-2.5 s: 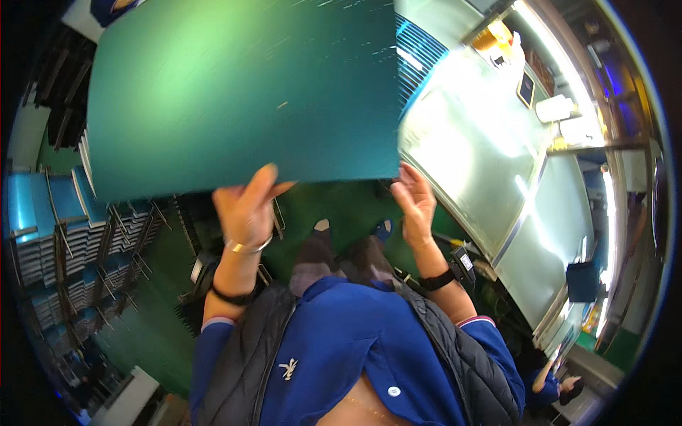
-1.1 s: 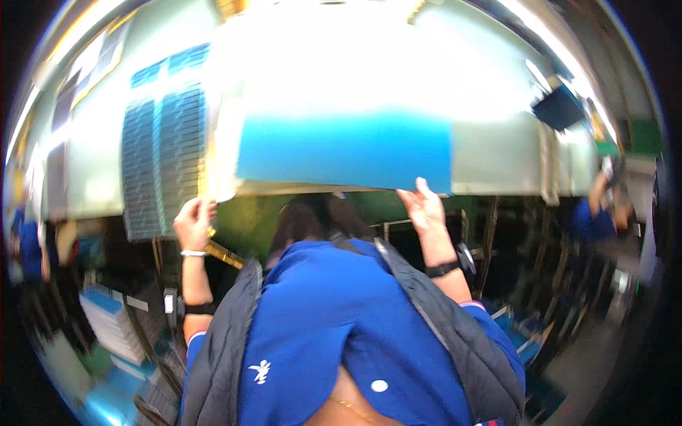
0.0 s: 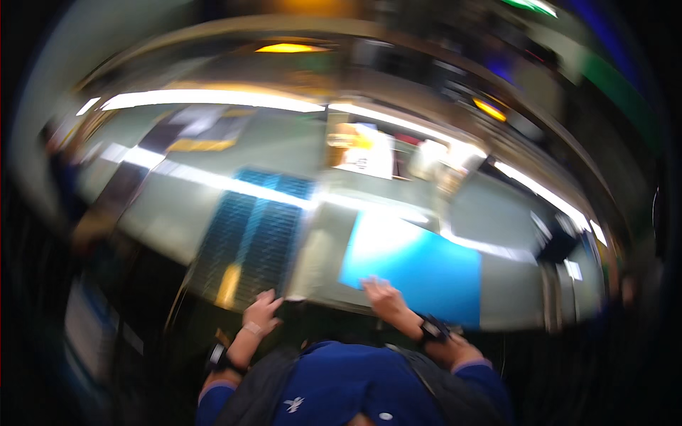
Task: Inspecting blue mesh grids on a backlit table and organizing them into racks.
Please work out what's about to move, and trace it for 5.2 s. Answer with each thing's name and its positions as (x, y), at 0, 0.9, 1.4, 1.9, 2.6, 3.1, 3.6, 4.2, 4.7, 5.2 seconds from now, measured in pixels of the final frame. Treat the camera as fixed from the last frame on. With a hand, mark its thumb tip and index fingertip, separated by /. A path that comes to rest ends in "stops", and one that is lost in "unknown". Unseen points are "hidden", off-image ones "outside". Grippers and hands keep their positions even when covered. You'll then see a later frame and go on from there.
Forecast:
clear film with narrow black slot pattern: (250, 236) (233, 245) (217, 226) (346, 263) (408, 266) (403, 270) (403, 271) (422, 272) (424, 273) (416, 271)
left hand: (279, 322)/(282, 299) (271, 313)/(271, 309) (286, 279)/(281, 264) (269, 290)/(286, 291) (342, 272)/(347, 248) (332, 291)/(346, 268) (331, 294)/(347, 269) (327, 294)/(344, 268) (325, 294)/(342, 269) (353, 286)/(357, 266)
right hand: (378, 294)/(368, 280) (299, 261)/(285, 245) (276, 198)/(272, 200) (369, 318)/(359, 313) (467, 320)/(469, 315) (470, 324)/(474, 320) (470, 323)/(473, 319) (472, 276)/(476, 265) (471, 269)/(475, 261) (463, 270)/(475, 262)

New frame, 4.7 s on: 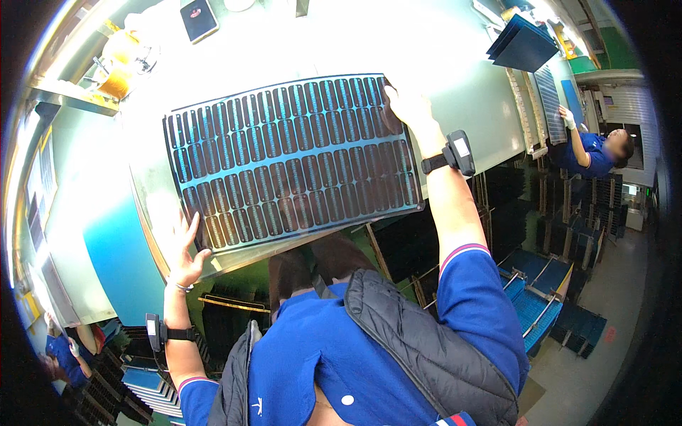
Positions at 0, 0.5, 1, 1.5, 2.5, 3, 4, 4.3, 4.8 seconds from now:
blue coated plate: (293, 160) (293, 160) (293, 160) (293, 160) (287, 200) (249, 173) stops
clear film with narrow black slot pattern: (293, 158) (281, 159) (301, 160) (301, 160) (270, 208) hidden hidden hidden hidden
blue coated plate: (123, 259) (123, 259) (123, 259) (123, 259) (123, 259) (123, 259) (142, 288) (144, 297) (225, 405)
clear film with black rounded rectangles: hidden hidden hidden hidden hidden hidden (138, 296) (135, 304) (109, 178)
left hand: (207, 253)/(198, 215) (222, 225)/(208, 199) (185, 133)/(173, 126) (191, 163)/(172, 155) (206, 291)/(204, 287) (203, 282)/(151, 256) (201, 317)/(197, 313) (173, 317)/(172, 304) (250, 415)/(246, 414)
right hand: (388, 89)/(391, 72) (375, 94)/(390, 75) (390, 188)/(400, 133) (390, 214)/(386, 168) (473, 180)/(473, 168) (252, 203)/(239, 181) (206, 305)/(187, 284) (179, 303)/(182, 293) (140, 133)/(137, 121)

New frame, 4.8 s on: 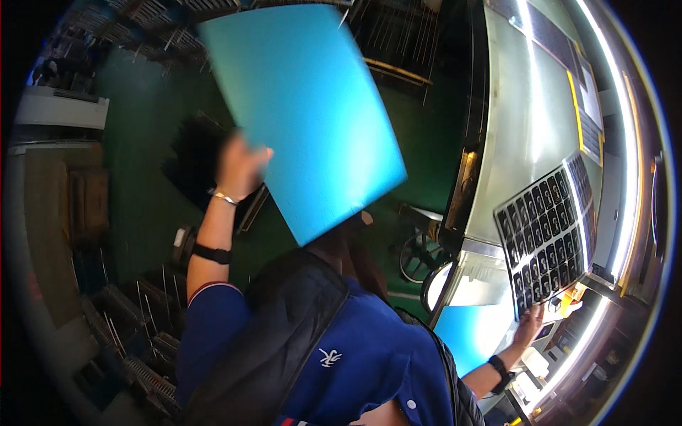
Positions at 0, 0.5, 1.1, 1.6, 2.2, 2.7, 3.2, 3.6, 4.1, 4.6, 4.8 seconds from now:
blue coated plate: (304, 117) (277, 120) (278, 122) (282, 132) (311, 125) (296, 129) (301, 127) (326, 119) hidden hidden hidden
clear film with black rounded rectangles: (546, 236) (531, 251) (529, 258) (532, 259) (497, 269) (501, 308) (502, 313) (495, 311) (470, 403) (454, 352) (452, 349)
left hand: (270, 150)/(267, 132) (288, 136)/(280, 123) (289, 135)/(284, 125) (285, 126)/(263, 130) (452, 236)/(465, 231) (303, 126)/(299, 137) (307, 129)/(299, 141) (397, 172)/(399, 159) (484, 353)/(489, 354) (458, 315)/(475, 310) (443, 299)/(457, 309)
right hand: (536, 306)/(541, 299) (523, 315)/(529, 310) (522, 325)/(529, 321) (527, 329)/(531, 325) (498, 350)/(502, 341) (494, 374)/(502, 366) (496, 371)/(499, 368) (472, 386)/(484, 378) outside (419, 406)/(425, 405) (420, 405)/(426, 406)

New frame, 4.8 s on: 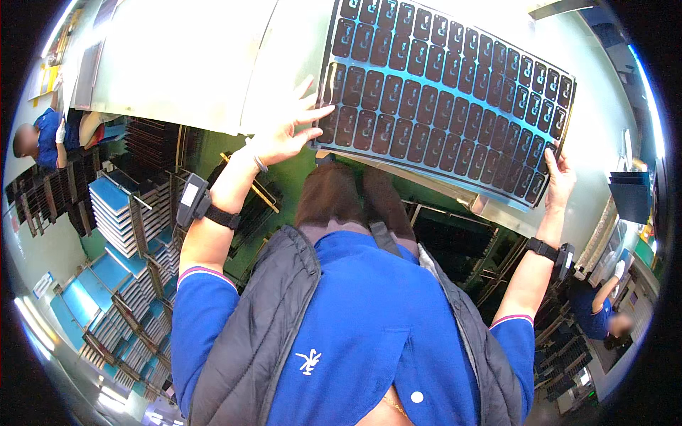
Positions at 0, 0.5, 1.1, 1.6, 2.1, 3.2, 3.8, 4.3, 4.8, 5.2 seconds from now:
blue coated plate: (445, 98) (445, 98) (445, 98) (445, 98) (445, 98) (445, 98) (445, 98) (429, 126) hidden hidden
clear film with black rounded rectangles: (445, 91) (445, 92) (443, 100) (444, 101) (437, 100) (440, 96) (440, 96) (428, 125) hidden hidden
left hand: (317, 134)/(335, 109) (320, 142)/(341, 107) (308, 140)/(333, 106) (305, 145)/(330, 107) (375, 119)/(392, 87) (361, 23)/outside (325, 142)/(314, 81) (286, 137)/(314, 121) unknown
right hand: (548, 152)/(554, 141) (549, 156)/(556, 143) (550, 124)/(547, 123) (548, 103)/(551, 93) (540, 97)/(549, 93) (478, 144)/(483, 108) (518, 196)/(541, 175) (498, 228)/(494, 209) unknown

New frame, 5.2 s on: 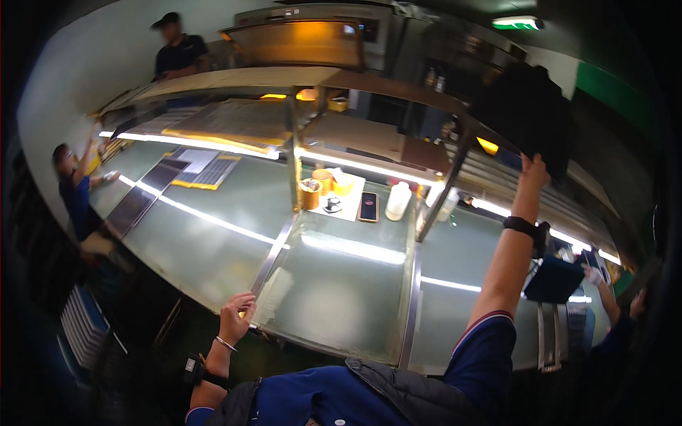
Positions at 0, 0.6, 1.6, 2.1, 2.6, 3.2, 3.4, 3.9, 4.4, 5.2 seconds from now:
blue plate with fine dash-patterned film: hidden hidden hidden hidden hidden (516, 194) (521, 205) (406, 361) (229, 312) (177, 299)
left hand: (252, 305)/(253, 298) (283, 338)/(276, 309) (277, 335)/(272, 312) (276, 335)/(271, 314) (273, 335)/(268, 312) (268, 338)/(263, 312) (273, 335)/(271, 307) (358, 393)/(364, 390) (204, 344)/(214, 337) outside
right hand: (539, 152)/(538, 153) (455, 314)/(463, 310) (445, 359)/(459, 354) (445, 360)/(459, 354) (453, 311)/(466, 313) (516, 226)/(515, 228) (520, 242)/(525, 240) outside (402, 408)/(414, 400) (231, 284)/(226, 272)

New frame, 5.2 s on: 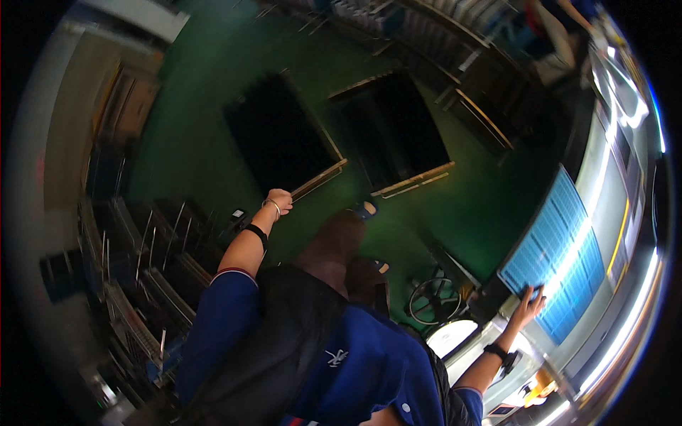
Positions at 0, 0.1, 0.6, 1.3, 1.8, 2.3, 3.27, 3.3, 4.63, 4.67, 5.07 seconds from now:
blue coated plate: hidden hidden (258, 136) (214, 114) (358, 94) (494, 372) (433, 376) (430, 378) (460, 424) (459, 418) (454, 389)
left hand: (291, 198)/(293, 197) (275, 192)/(277, 191) (268, 152)/(259, 155) (182, 107)/(173, 112) (298, 123)/(309, 115) (408, 364)/(421, 364) (507, 282)/(507, 277) (509, 296)/(512, 292) (456, 378)/(456, 378) (455, 374)/(455, 373) (455, 363)/(438, 356)
right hand: (530, 288)/(543, 284) (520, 308)/(533, 305) (422, 322)/(425, 323) (404, 293)/(413, 286) (325, 229)/(347, 215) outside/(400, 425) (358, 406)/(363, 403) (356, 406)/(361, 402) outside outside (416, 387)/(424, 400)

